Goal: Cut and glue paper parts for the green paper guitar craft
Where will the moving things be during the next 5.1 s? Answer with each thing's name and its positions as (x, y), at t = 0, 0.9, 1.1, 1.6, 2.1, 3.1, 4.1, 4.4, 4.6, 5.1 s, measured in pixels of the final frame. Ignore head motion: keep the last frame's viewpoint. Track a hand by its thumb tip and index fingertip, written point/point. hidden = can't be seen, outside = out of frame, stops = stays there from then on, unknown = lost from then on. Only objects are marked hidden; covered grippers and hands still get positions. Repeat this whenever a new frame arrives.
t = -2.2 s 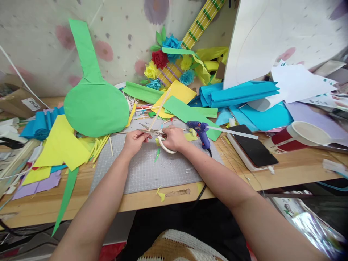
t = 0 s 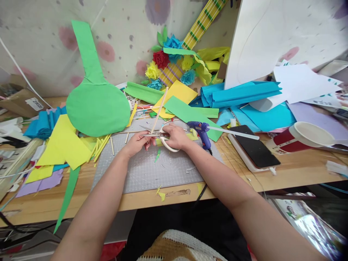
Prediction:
white-handled scissors: (162, 136) (166, 133) (166, 134) (163, 133) (163, 133) (163, 131) (158, 132) (157, 133) (157, 133) (166, 124)
long wooden stick: (159, 111) (156, 110) (158, 113) (171, 119) (172, 117) (146, 147) stops
short wooden stick piece: hidden hidden hidden hidden (162, 136) (146, 128) hidden hidden hidden (135, 131)
left hand: (154, 136)/(155, 140) (145, 128)/(147, 132) (148, 130)/(149, 134) (162, 137)/(162, 141) (165, 140)/(168, 144) (146, 127)/(150, 131) (151, 129)/(150, 133) (151, 130)/(148, 134) (150, 131)/(149, 134) (142, 130)/(137, 136)
right hand: (162, 139)/(164, 137) (166, 139)/(171, 129) (167, 139)/(171, 128) (162, 122)/(160, 130) (167, 117)/(167, 130) (168, 134)/(173, 126) (156, 139)/(163, 134) (155, 141)/(162, 136) (155, 139)/(162, 137) (161, 128)/(170, 128)

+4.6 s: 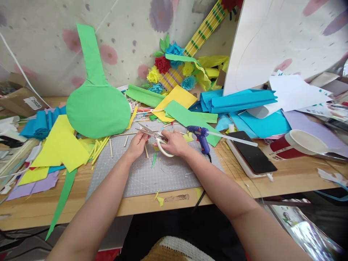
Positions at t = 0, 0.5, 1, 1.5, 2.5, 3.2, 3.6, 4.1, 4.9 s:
white-handled scissors: (158, 137) (166, 128) (165, 129) (166, 131) (158, 138) (159, 136) (157, 140) stops
long wooden stick: (146, 151) (146, 151) (136, 132) (149, 130) hidden hidden hidden hidden hidden
left hand: (150, 134)/(149, 138) (142, 133)/(136, 139) (136, 129)/(137, 132) unknown
right hand: (155, 143)/(162, 140) (162, 132)/(170, 132) (158, 136)/(165, 135) (159, 142)/(164, 136) (155, 145)/(162, 141) (155, 142)/(163, 141) (154, 146)/(160, 140) stops

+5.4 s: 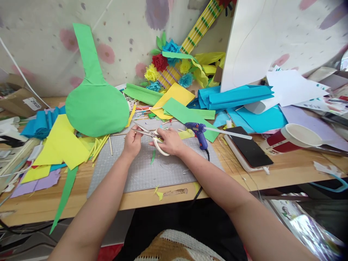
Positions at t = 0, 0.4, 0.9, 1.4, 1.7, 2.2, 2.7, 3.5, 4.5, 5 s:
white-handled scissors: (154, 136) (157, 136) (155, 139) (163, 129) (163, 127) (166, 125) (163, 128) (162, 131) (159, 136) (158, 137)
long wooden stick: hidden hidden hidden (151, 137) (135, 131) (148, 118) (146, 124) (145, 121) (149, 118) (150, 119)
short wooden stick piece: (134, 135) (135, 134) (134, 134) (145, 134) (144, 133) (144, 132) (148, 133) (148, 133) hidden hidden
left hand: (142, 128)/(146, 129) (142, 130)/(141, 138) (143, 131)/(140, 139) (149, 133)/(150, 136) (155, 135)/(158, 136) (149, 128)/(152, 129) (153, 131)/(155, 130) (156, 133)/(154, 131) (148, 133)/(148, 133) (147, 134)/(148, 134)
right hand: (150, 142)/(158, 139) (153, 144)/(159, 138) (152, 146)/(158, 140) (154, 135)/(161, 136) (155, 141)/(161, 136) (156, 137)/(163, 131) (154, 141)/(159, 135) (157, 140)/(158, 135) (155, 144)/(164, 138) (154, 145)/(163, 139)

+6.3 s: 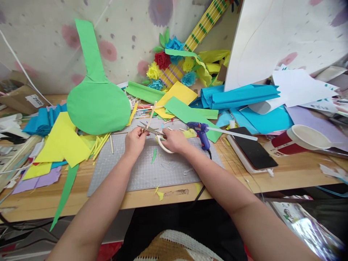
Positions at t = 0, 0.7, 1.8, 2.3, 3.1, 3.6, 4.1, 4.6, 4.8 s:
left hand: (148, 131)/(148, 132) (148, 132)/(151, 135) (149, 133)/(151, 135) (150, 132)/(153, 136) (150, 133)/(154, 138) (151, 132)/(154, 134) (153, 133)/(156, 139) stops

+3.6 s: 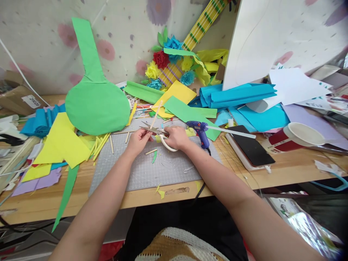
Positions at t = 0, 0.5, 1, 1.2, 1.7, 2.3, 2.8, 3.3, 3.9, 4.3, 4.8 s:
white-handled scissors: (162, 136) (161, 135) (162, 134) (161, 135) (161, 136) (161, 135) (162, 134) (172, 120) (182, 119) stops
long wooden stick: (155, 117) (154, 118) (158, 118) (157, 118) (157, 118) (157, 118) (156, 117) (153, 120) (167, 134) (165, 133) (161, 129)
left hand: (151, 132)/(154, 134) (153, 133)/(156, 139) (153, 132)/(156, 138) (152, 132)/(154, 138) (151, 133)/(154, 137) (152, 134)/(154, 140) (153, 133)/(151, 139) (148, 128)/(149, 133) (163, 142)/(159, 149) (160, 141)/(160, 145) (141, 127)/(142, 129)
right hand: (162, 138)/(166, 136) (162, 138)/(165, 136) (161, 137)/(164, 135) (162, 137)/(165, 136) (161, 138)/(165, 136) (162, 138)/(165, 136) (162, 138)/(164, 136) (161, 128)/(166, 125) (171, 117)/(173, 121) (170, 119)/(172, 121) (168, 122)/(171, 121)

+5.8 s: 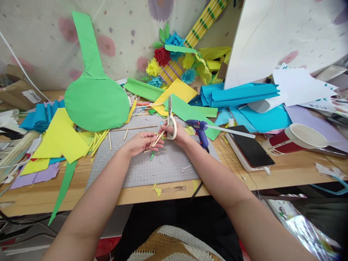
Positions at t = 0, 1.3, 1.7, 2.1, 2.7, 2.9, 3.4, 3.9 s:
white-handled scissors: (171, 119) (167, 121) (160, 134) stops
long wooden stick: (158, 138) (148, 119) (150, 120) (151, 121) stops
left hand: (159, 138)/(161, 138) (151, 128)/(149, 127) (150, 128)/(147, 126) (150, 130)/(148, 128) stops
right hand: (161, 126)/(163, 126) (161, 125)/(167, 125) (155, 142)/(164, 135) (155, 142)/(164, 136) (159, 137)/(164, 136) stops

